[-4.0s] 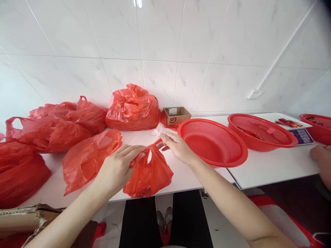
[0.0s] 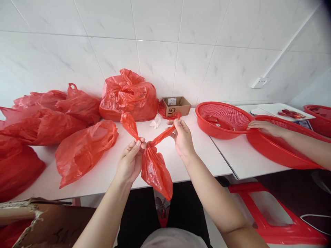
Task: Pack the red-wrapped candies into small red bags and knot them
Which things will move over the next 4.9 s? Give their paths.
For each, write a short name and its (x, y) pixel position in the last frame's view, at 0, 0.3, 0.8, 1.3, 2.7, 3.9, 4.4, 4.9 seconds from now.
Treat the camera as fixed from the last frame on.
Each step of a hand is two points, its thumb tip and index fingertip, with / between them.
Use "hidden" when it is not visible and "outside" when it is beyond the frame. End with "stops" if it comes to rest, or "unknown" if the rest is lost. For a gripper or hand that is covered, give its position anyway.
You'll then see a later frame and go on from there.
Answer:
small red plastic bag: (156, 170) (154, 157) (165, 174) (161, 163) (158, 178) hidden hidden hidden
small red plastic bag: (85, 150) (85, 150) (85, 150) (85, 150) (85, 150) (85, 150) (85, 150) (110, 156)
left hand: (141, 142)/(143, 142) (140, 138)/(143, 141) (164, 149)/(162, 156) (157, 151)/(157, 151) (154, 152)/(157, 154) unknown
right hand: (176, 118)/(174, 126) (179, 116)/(178, 124) (145, 127)/(148, 133) (162, 149)/(159, 144) (171, 160)/(169, 164) (168, 170)/(168, 171) stops

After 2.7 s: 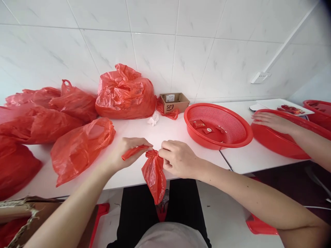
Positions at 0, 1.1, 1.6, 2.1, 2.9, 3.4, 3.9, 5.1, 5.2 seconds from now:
small red plastic bag: (81, 148) (81, 148) (81, 148) (107, 154) (147, 164) (156, 162) (162, 167) (166, 162) (166, 162)
red candy with round white logo: (208, 130) (208, 130) (208, 130) (208, 130) (208, 130) (202, 128) (191, 125) (171, 154) (171, 154)
right hand: (168, 158)/(165, 162) (166, 167)/(167, 169) (165, 167)/(166, 168) (166, 166)/(165, 168) (171, 165)/(160, 163) (211, 136)/(206, 131) (193, 124)/(190, 126) unknown

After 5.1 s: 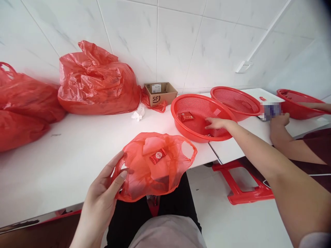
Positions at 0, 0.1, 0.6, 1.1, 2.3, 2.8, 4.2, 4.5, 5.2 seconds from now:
small red plastic bag: (153, 165) (153, 165) (149, 167) (148, 166) (142, 170) (143, 169) (136, 171) stops
red and white patterned candy: hidden hidden (183, 122) (175, 142) (142, 168) stops
small dark red candy: hidden hidden hidden hidden (184, 124) (173, 130) (138, 157) stops
small shiny red candy: hidden hidden hidden hidden (176, 131) hidden hidden (177, 116) (153, 151)
left hand: (130, 168)/(123, 152) (129, 168)/(121, 152) (124, 169)/(117, 153) (124, 167)/(116, 151) (123, 170)/(111, 152) (122, 170)/(112, 152) (117, 169)/(107, 153) (116, 170)/(107, 153) (116, 171)/(108, 153)

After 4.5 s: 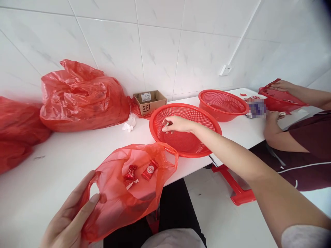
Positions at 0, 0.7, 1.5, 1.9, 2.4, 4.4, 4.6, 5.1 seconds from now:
small red plastic bag: (128, 188) (124, 191) (126, 189) (127, 191) (122, 192) hidden hidden outside
small shiny red candy: (165, 125) (142, 166) (138, 172) (138, 172) (138, 172) hidden hidden hidden
left hand: (101, 193)/(93, 174) (100, 196)/(93, 174) (100, 195)/(94, 174) (100, 197)/(92, 176) (93, 199)/(85, 178) unknown
right hand: (163, 132)/(163, 131) (143, 164)/(144, 162) (151, 171)/(141, 160) (172, 123)/(168, 117) (178, 134)/(173, 125) unknown

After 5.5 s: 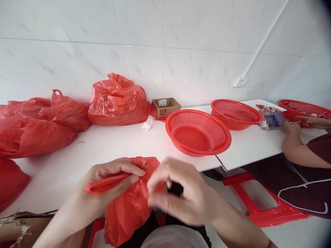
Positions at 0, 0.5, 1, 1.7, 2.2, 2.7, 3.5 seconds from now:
small red plastic bag: (129, 203) (146, 169) (142, 167) (151, 180) (143, 164) (145, 173) (138, 182)
left hand: (138, 180)/(143, 179) (135, 153)/(142, 147) (108, 168)/(111, 171) (148, 156)/(149, 163) (139, 155)/(141, 154) (137, 162)/(136, 152) (127, 154)/(128, 157)
right hand: (151, 200)/(149, 189) (143, 153)/(138, 150) (167, 143)/(168, 149) (133, 143)/(133, 136) (150, 153)/(150, 150) (143, 160)/(141, 155) (148, 167)/(146, 170)

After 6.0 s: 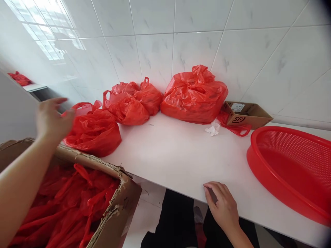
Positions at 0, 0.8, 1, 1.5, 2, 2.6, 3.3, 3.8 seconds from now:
red bag stuffed with empty bags: (126, 109) (141, 122) stops
red plastic colander basket: (295, 169) (295, 169) (295, 169) (295, 169) (320, 175) outside hidden hidden
right hand: (206, 189)/(205, 188) (208, 190)/(204, 188) (220, 195)/(213, 192) outside outside unknown

